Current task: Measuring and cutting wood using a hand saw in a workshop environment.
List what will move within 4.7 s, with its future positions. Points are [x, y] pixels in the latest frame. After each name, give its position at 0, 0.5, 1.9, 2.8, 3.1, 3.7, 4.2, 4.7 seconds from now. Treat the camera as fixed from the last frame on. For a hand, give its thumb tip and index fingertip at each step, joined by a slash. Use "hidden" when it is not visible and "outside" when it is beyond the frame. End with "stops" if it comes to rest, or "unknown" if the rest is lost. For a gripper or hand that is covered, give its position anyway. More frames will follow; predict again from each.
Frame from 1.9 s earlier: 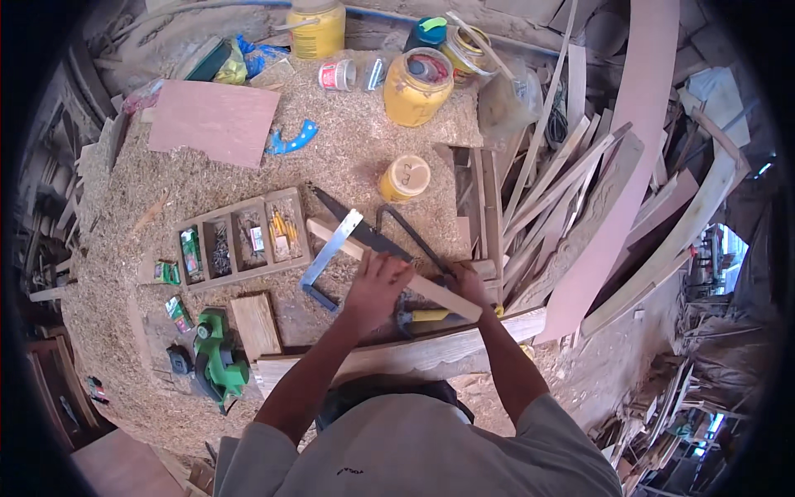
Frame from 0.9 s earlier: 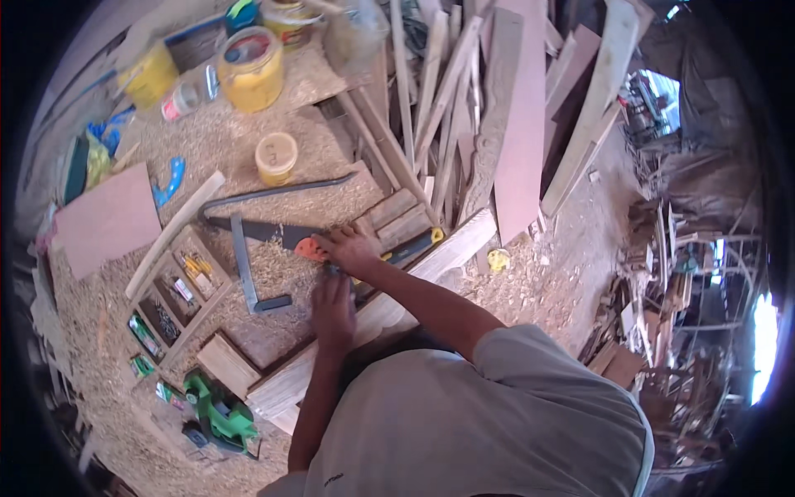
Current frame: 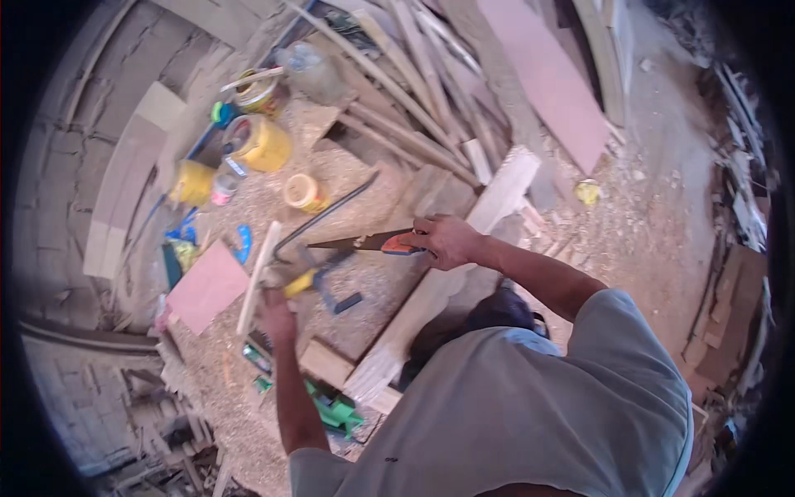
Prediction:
hand saw with orange handle: [383, 242] [557, 209] [588, 177] [535, 158] [534, 155] [510, 146] [491, 137] [470, 134]
yellow and black hammer: [316, 273] [304, 253] stops
long scalloped wooden board: [435, 288] [443, 278] [418, 249] [433, 228] [434, 222] [433, 222] [429, 228] [425, 233]
left hand: [282, 304]/[276, 289] [451, 295]/[425, 265] [396, 310]/[375, 278] [441, 175]/[422, 183] [445, 173]/[425, 183] [448, 172]/[428, 183] [445, 171]/[429, 182] [440, 179]/[433, 186]
right hand: [429, 249]/[403, 235] [594, 248]/[591, 235] [616, 231]/[606, 201] [556, 204]/[546, 190] [566, 199]/[555, 190] [553, 188]/[543, 187] [517, 180]/[516, 183] [495, 172]/[495, 174]

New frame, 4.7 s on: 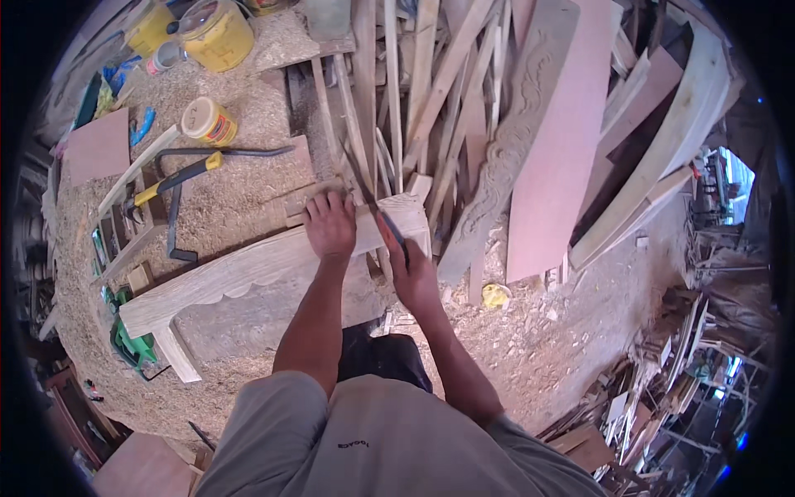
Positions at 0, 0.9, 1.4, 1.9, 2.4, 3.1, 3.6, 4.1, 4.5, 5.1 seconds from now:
hand saw with orange handle: [378, 215] [372, 208] [373, 207] [379, 214] [375, 213] [390, 239] [396, 254] [393, 251] [369, 200] [395, 260]
right hand: [395, 250]/[396, 250] [390, 241]/[394, 249] [394, 247]/[398, 257] [395, 244]/[399, 254] [397, 249]/[403, 258] [408, 272]/[412, 282] [413, 287]/[413, 287] [412, 284]/[413, 293] [382, 236]/[390, 247] [407, 297]/[413, 299]

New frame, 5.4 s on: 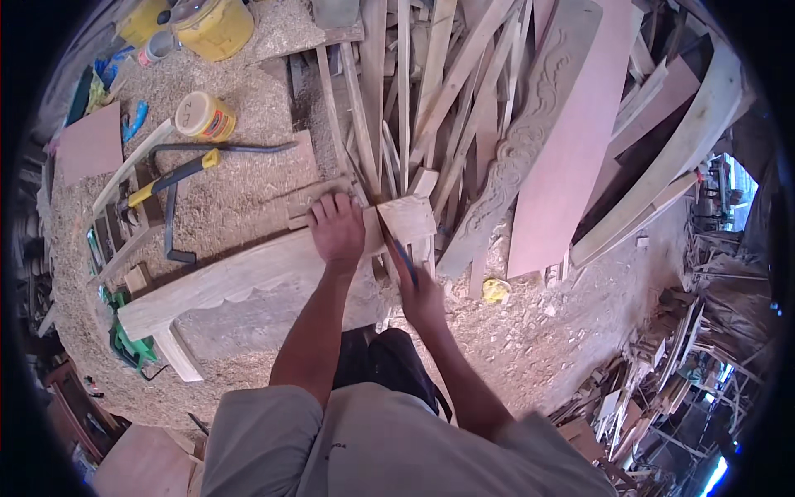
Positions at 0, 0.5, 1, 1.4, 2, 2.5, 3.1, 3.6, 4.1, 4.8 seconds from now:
hand saw with orange handle: [395, 247] [396, 252] [399, 264] [427, 333] [416, 303] [419, 314] [400, 275] [416, 311] [430, 337] [428, 362]
long scalloped wooden board: [273, 260] [269, 262] [270, 263] [270, 263] [272, 263] [269, 262] [280, 260] [281, 264] [282, 264] [217, 293]
left hand: [351, 203]/[340, 204] [350, 204]/[339, 204] [349, 202]/[338, 203] [352, 197]/[341, 199] [348, 196]/[338, 197] [348, 199]/[338, 199] [345, 204]/[333, 204] [337, 202]/[321, 203] [336, 193]/[319, 193] [260, 250]/[244, 230]
right hand: [402, 273]/[406, 278] [406, 285]/[408, 290] [410, 298]/[414, 296] [441, 384]/[447, 371] [420, 334]/[426, 331] [428, 346]/[432, 346] [406, 312]/[412, 304] [412, 349]/[416, 333] [426, 376]/[431, 357] [428, 389]/[436, 366]

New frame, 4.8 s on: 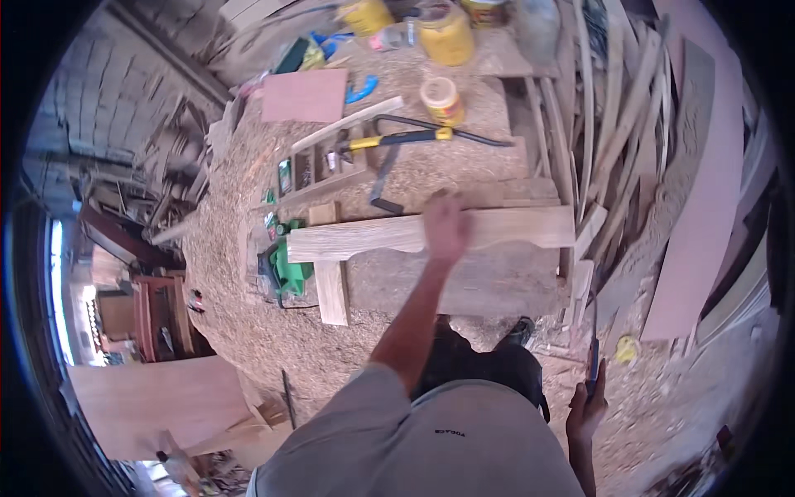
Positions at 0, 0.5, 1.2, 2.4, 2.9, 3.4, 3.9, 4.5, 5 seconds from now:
hand saw with orange handle: [594, 342] [329, 170] [319, 164] stops
long scalloped wooden board: [429, 232] [386, 233] [430, 244] [491, 250] stops
tape measure with green tape: [266, 265] [266, 265] [260, 266] [370, 252] [359, 237] [368, 233] stops
yellow pencil: hidden hidden hidden hidden hidden hidden [421, 282] [409, 257] [391, 265]
left hand: [471, 217]/[464, 195] [261, 265]/[252, 266] [269, 258]/[269, 259] [377, 257]/[373, 245] [366, 243]/[366, 229] [373, 234]/[373, 229] [365, 234]/[364, 233] [365, 236]/[363, 239] [363, 237]/[364, 240]
right hand: [578, 381]/[589, 361] [372, 222]/[353, 198] [398, 248]/[385, 223] [625, 238]/[624, 234] [625, 217]/[635, 208] unknown

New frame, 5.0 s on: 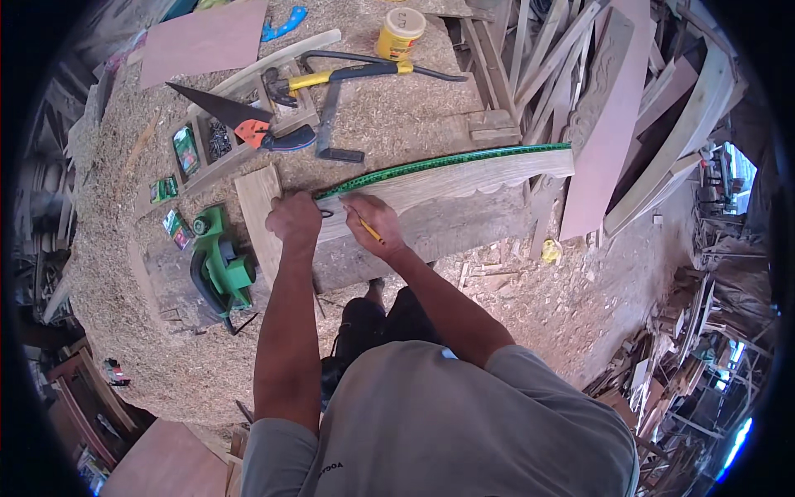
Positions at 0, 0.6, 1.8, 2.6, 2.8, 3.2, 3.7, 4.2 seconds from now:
long scalloped wooden board: [435, 181] [435, 181] [435, 181] [489, 92] [704, 195] [601, 276] [453, 246] [475, 213]
metal try square: [328, 123] [328, 123] [328, 123] [328, 123] [328, 123] [327, 121] [366, 164] [490, 190]
tape measure with green tape: [302, 203] [302, 203] [331, 246] [275, 259] [269, 244] [272, 263] hidden hidden
yellow pencil: [366, 226] [364, 226] [416, 247] [543, 146] [733, 238] [653, 238] [567, 240] [509, 241]
left hand: [304, 205]/[302, 209] [304, 205]/[303, 207] [348, 249]/[340, 241] [296, 257]/[280, 240] [299, 233]/[279, 218] [344, 145]/[319, 162] [301, 173]/[302, 178] [448, 214]/[449, 180]
right hand: [351, 214]/[347, 199] [351, 218]/[348, 200] [393, 255]/[387, 241] [502, 169]/[533, 111] [708, 207]/[722, 199] [709, 276]/[693, 258] [516, 207]/[492, 216] [500, 233]/[494, 240]

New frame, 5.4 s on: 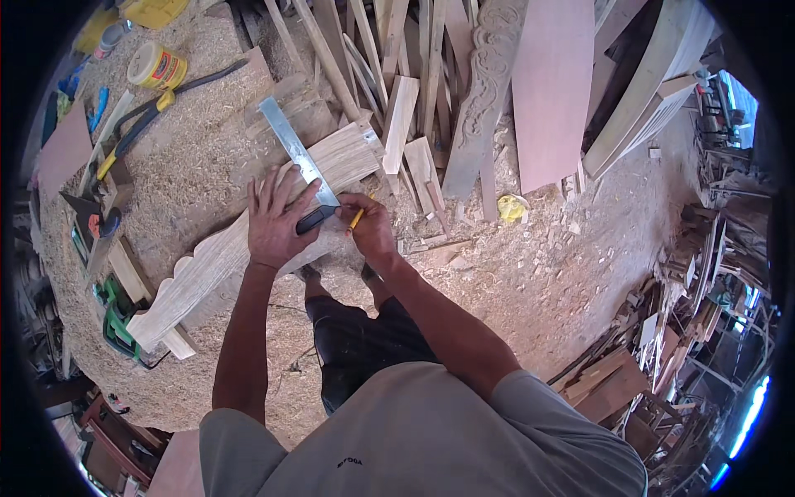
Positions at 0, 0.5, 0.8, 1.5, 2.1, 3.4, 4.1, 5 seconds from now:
hand saw with orange handle: [89, 219] [89, 219] [89, 219] [89, 219] [89, 219] [89, 219] [89, 213] [397, 172]
long scalloped wooden board: [248, 236] [250, 234] [250, 234] [238, 234] [237, 237] [233, 218] [224, 212] [252, 176]
metal try square: [304, 162] [304, 157] [301, 157] [307, 163] [184, 167] [171, 181] stops
yellow pencil: [356, 219] [359, 220] [394, 228] [363, 210] [502, 288] hidden hidden hidden
left hand: [314, 223]/[319, 181] [317, 224]/[321, 181] [317, 222]/[320, 181] [319, 223]/[322, 183] [188, 207]/[187, 195] [212, 244]/[198, 197] [195, 220]/[186, 192] [242, 189]/[211, 147]
right hand: [339, 212]/[337, 201] [342, 213]/[337, 205] [364, 216]/[365, 204] [354, 209]/[350, 202] [466, 315]/[454, 273] unknown

